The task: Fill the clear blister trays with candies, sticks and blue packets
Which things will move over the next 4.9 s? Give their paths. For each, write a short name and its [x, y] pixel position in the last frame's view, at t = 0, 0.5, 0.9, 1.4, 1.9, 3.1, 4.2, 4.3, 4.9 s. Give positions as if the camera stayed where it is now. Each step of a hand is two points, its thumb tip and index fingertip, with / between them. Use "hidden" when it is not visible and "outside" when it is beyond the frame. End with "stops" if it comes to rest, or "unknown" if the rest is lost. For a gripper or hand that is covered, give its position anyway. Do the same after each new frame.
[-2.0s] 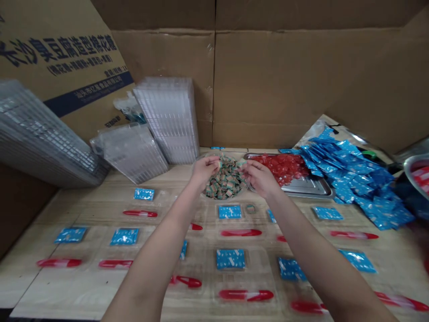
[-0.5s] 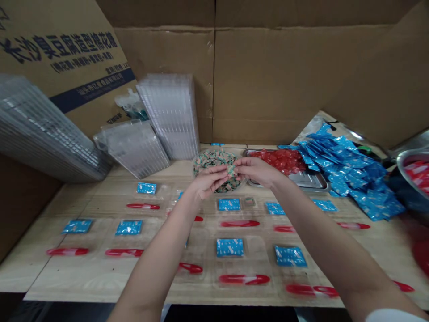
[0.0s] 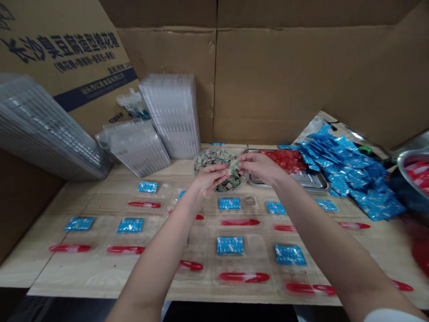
small green and beige candy packet: [233, 167] [230, 168] [231, 174] [230, 171] [230, 170] [298, 209] [299, 208] hidden hidden
left hand: [226, 172]/[228, 166] [226, 174]/[227, 165] [228, 175]/[230, 169] [228, 172]/[228, 167] [228, 172]/[227, 168] [280, 218]/[285, 218] [279, 218]/[283, 219] [278, 218]/[282, 219] [222, 188]/[227, 185]
right hand: [236, 166]/[236, 164] [235, 169]/[234, 167] [237, 174]/[232, 173] [232, 171]/[233, 170] [231, 169]/[234, 167] [304, 205]/[299, 204] [307, 208]/[304, 208] [310, 210]/[306, 211] [233, 174]/[230, 171]

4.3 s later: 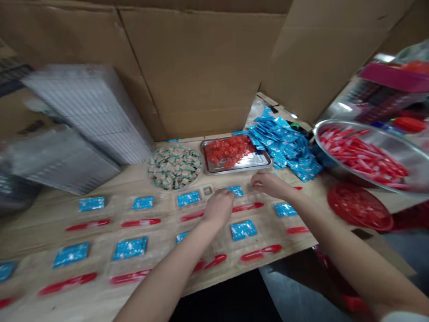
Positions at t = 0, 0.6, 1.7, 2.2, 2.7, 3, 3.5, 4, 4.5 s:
small green and beige candy packet: hidden hidden [172, 163] [172, 165] [173, 167] [171, 165] [174, 171] [191, 176] [290, 168]
left hand: [230, 200]/[234, 200] [171, 185]/[176, 181] [169, 164]/[168, 162] [169, 163]/[168, 165] unknown
right hand: [256, 185]/[253, 187] [186, 168]/[183, 166] [170, 162]/[177, 163] [174, 168]/[173, 167] [171, 166]/[175, 167] [176, 167]/[177, 167] [174, 170]/[177, 169] [193, 177]/[194, 176] [292, 170]/[291, 170]

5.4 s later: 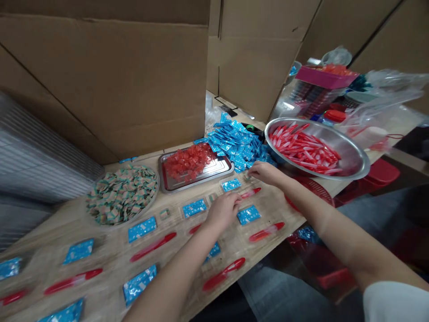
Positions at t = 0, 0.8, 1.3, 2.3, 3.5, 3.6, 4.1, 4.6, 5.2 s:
small green and beige candy packet: hidden hidden [110, 187] [100, 202] [108, 205] [108, 206] [109, 203] [110, 203] [112, 206]
left hand: [238, 204]/[244, 203] [100, 215]/[106, 208] [103, 197]/[105, 193] [103, 203]/[100, 199] [110, 206]/[107, 201] [109, 207]/[107, 203] [96, 209]/[99, 205] [101, 207]/[100, 206] [111, 211]/[113, 204]
right hand: [250, 173]/[248, 176] [139, 182]/[140, 178] [105, 186]/[116, 181] [89, 201]/[99, 199] [104, 207]/[109, 204] [102, 209]/[107, 204] [125, 187]/[129, 186] [125, 186]/[124, 189] [110, 206]/[114, 203]

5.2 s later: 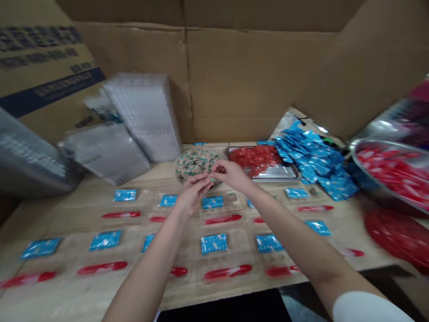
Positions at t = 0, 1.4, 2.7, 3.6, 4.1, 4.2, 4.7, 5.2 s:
small green and beige candy packet: [210, 176] [359, 225] [350, 229] [352, 228] [348, 230] [348, 229] [350, 231] [350, 232]
left hand: [210, 179]/[209, 175] [335, 231]/[340, 227] [328, 238]/[341, 235] [327, 238]/[337, 236] stops
right hand: [210, 175]/[211, 174] [364, 226]/[358, 221] [350, 229]/[344, 224] [352, 226]/[352, 223] [348, 228]/[342, 224] [348, 228]/[343, 224] [357, 231]/[352, 231] [347, 231]/[347, 229]

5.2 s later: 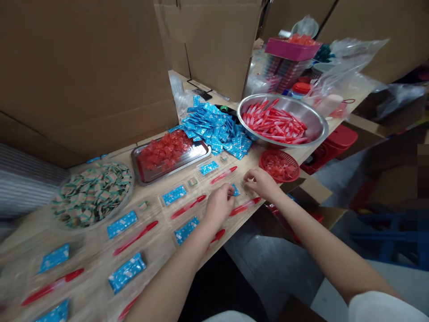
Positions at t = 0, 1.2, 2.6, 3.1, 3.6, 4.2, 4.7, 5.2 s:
small green and beige candy packet: hidden hidden hidden hidden [94, 181] [65, 195] stops
left hand: [230, 198]/[235, 193] [230, 197]/[236, 193] [101, 210]/[108, 204] [65, 219]/[73, 210] [90, 195]/[95, 192] [64, 200]/[66, 193] [61, 195]/[63, 194] [68, 198]/[67, 195]
right hand: [245, 182]/[245, 181] [250, 180]/[248, 181] [211, 185]/[209, 187] [99, 196]/[94, 192] [91, 183]/[98, 181] [57, 198]/[66, 188] [70, 195]/[67, 193] [60, 198]/[64, 192]

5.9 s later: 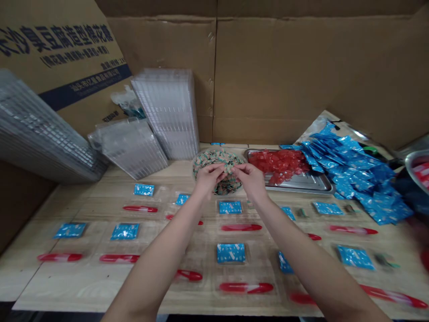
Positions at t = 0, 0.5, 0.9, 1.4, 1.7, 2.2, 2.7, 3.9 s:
small green and beige candy packet: [229, 168] [230, 171] [233, 180] [241, 191] [244, 191] [256, 207] [355, 262] [330, 265]
left hand: [225, 167]/[226, 165] [228, 168]/[227, 167] [231, 178]/[233, 177] [239, 189]/[237, 188] [240, 195]/[239, 189] [254, 209]/[249, 201] [315, 292]/[325, 292] [308, 294]/[313, 288]
right hand: [232, 168]/[233, 168] [232, 169]/[233, 169] [235, 179]/[234, 179] [244, 189]/[242, 188] [245, 192]/[244, 190] [257, 204]/[257, 203] [357, 261]/[350, 256] [333, 266]/[327, 263]

